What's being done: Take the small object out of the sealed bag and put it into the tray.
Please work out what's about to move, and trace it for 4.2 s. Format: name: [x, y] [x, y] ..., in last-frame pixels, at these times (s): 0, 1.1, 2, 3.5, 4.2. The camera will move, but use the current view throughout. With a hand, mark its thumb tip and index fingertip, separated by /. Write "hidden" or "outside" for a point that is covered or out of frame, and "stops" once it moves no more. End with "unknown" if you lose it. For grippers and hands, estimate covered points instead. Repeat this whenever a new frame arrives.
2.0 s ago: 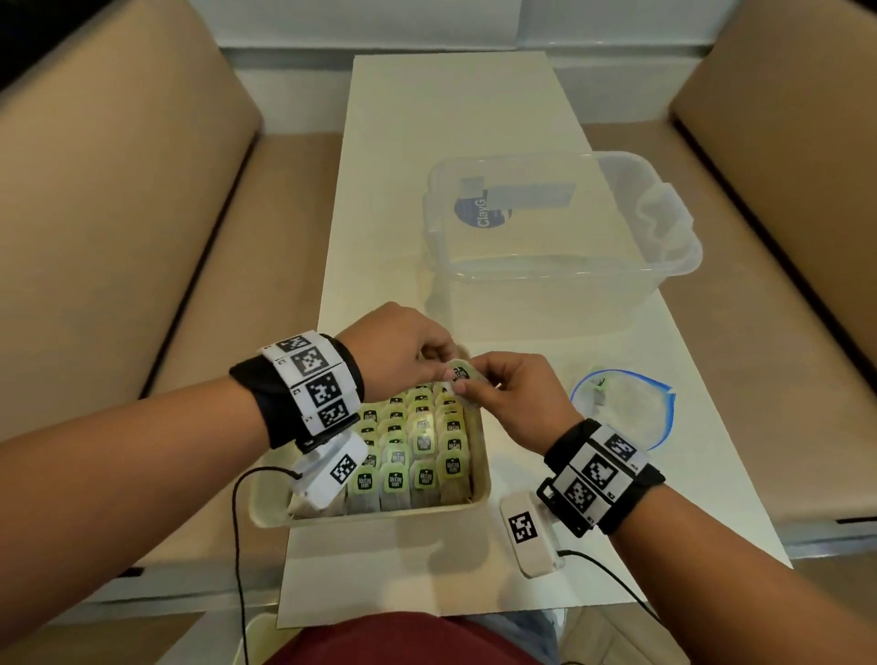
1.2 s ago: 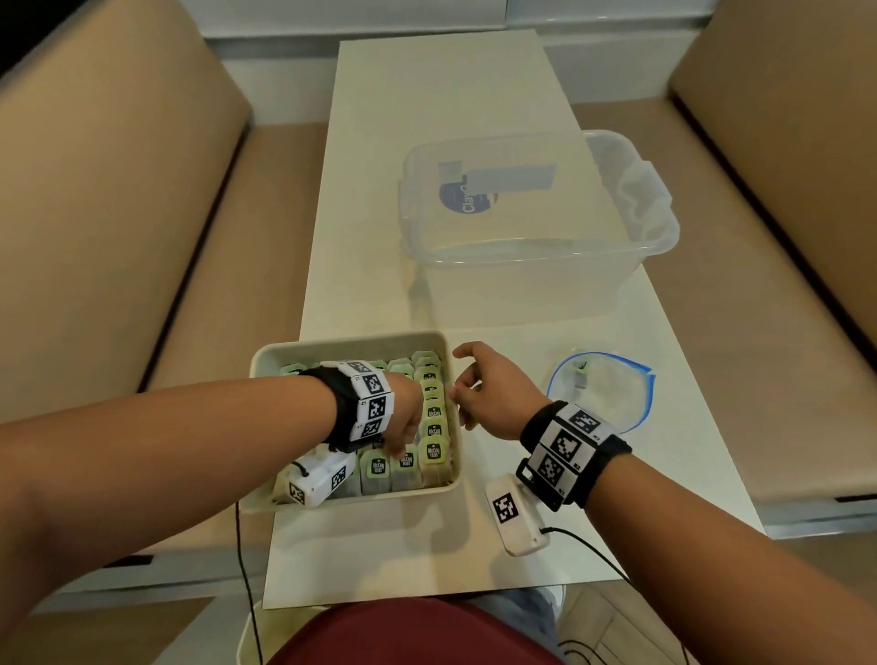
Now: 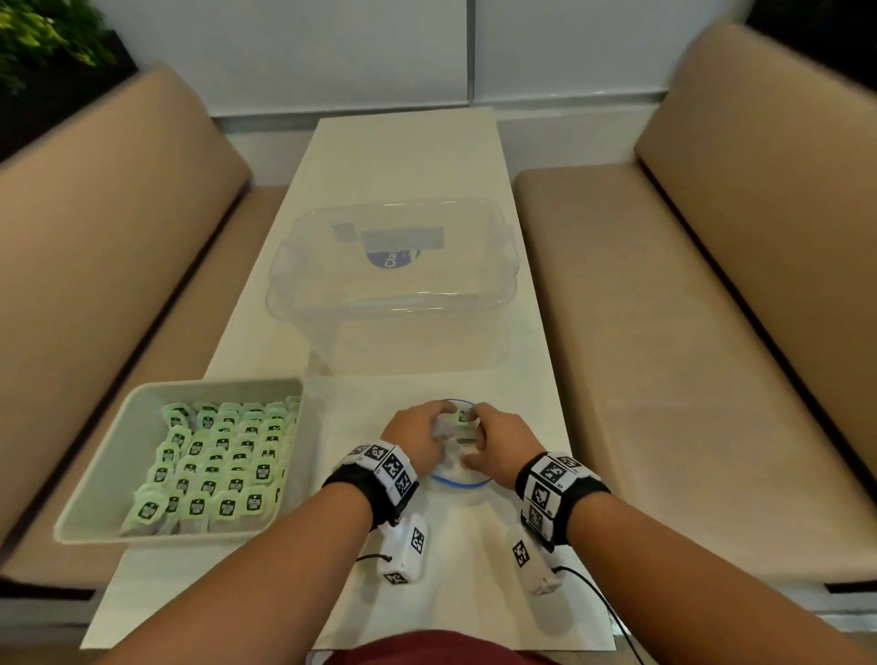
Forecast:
clear zip bag with blue seal: [458, 450] [465, 457] [467, 436] hidden [451, 431]
small pale green packet: [463, 418] [491, 411] [512, 407] [267, 351] hidden
small pale green packet: hidden [458, 432] hidden [217, 375] [209, 404]
left hand: [435, 444]/[456, 411] [454, 414]/[456, 414] [442, 424]/[439, 435] [180, 356]/[195, 351] [187, 391]/[199, 390]
right hand: [464, 457]/[468, 422] [486, 414]/[496, 426] [520, 413]/[506, 403] [232, 346]/[230, 353] [230, 380]/[237, 394]

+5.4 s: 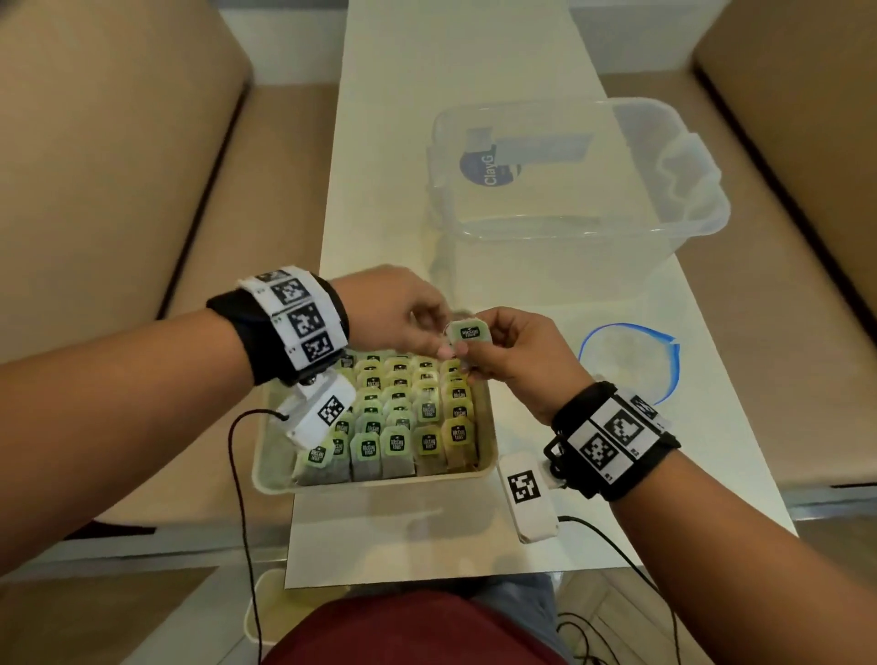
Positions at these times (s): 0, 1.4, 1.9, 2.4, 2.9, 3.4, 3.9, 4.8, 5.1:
clear zip bag with blue seal: [629, 363] [629, 363] [629, 363] [616, 376] [617, 385] [643, 386] stops
small pale green packet: hidden [616, 381] hidden hidden hidden hidden [591, 319] [369, 369] hidden
left hand: [454, 358]/[446, 339] [363, 434]/[365, 423] [380, 424]/[364, 417] [615, 361]/[585, 360] [580, 389]/[597, 371] [620, 377]/[610, 355] [598, 307]/[589, 303] [368, 355]/[372, 350] [321, 449]/[335, 441]
right hand: [457, 348]/[462, 337] [489, 378]/[483, 351] [506, 362]/[506, 344] [642, 362]/[627, 358] [620, 396]/[626, 400] [656, 341]/[651, 341] [601, 336]/[585, 326] [448, 336]/[456, 301] [486, 352]/[482, 325]

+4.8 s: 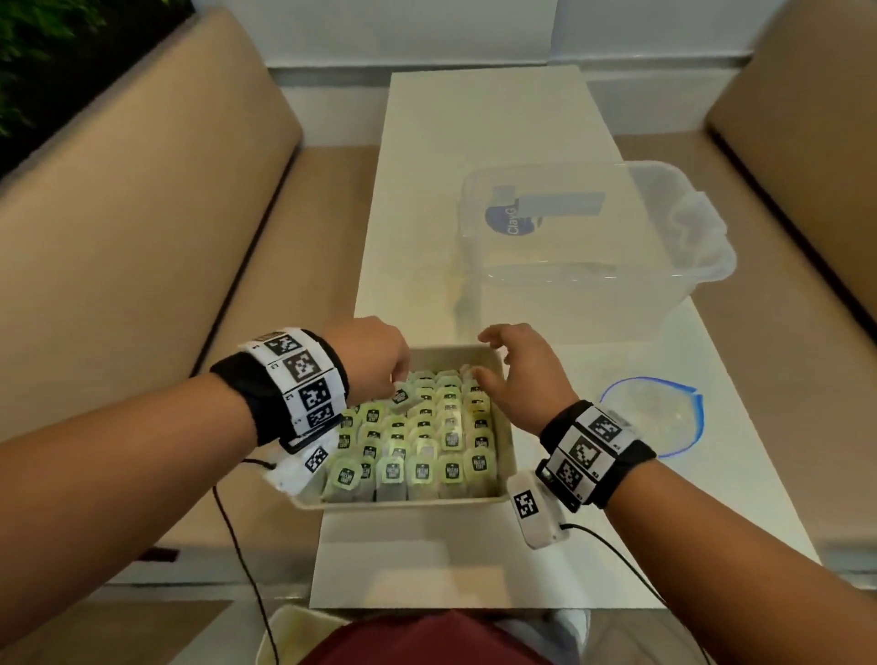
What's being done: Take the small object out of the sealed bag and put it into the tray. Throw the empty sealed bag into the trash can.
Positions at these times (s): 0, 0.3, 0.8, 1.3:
left hand: [399, 381]/[402, 377] [351, 469]/[364, 463] [379, 453]/[373, 437] [627, 440]/[627, 405]
right hand: [472, 367]/[479, 334] [507, 384]/[504, 358] [520, 378]/[516, 364] [682, 423]/[666, 386]

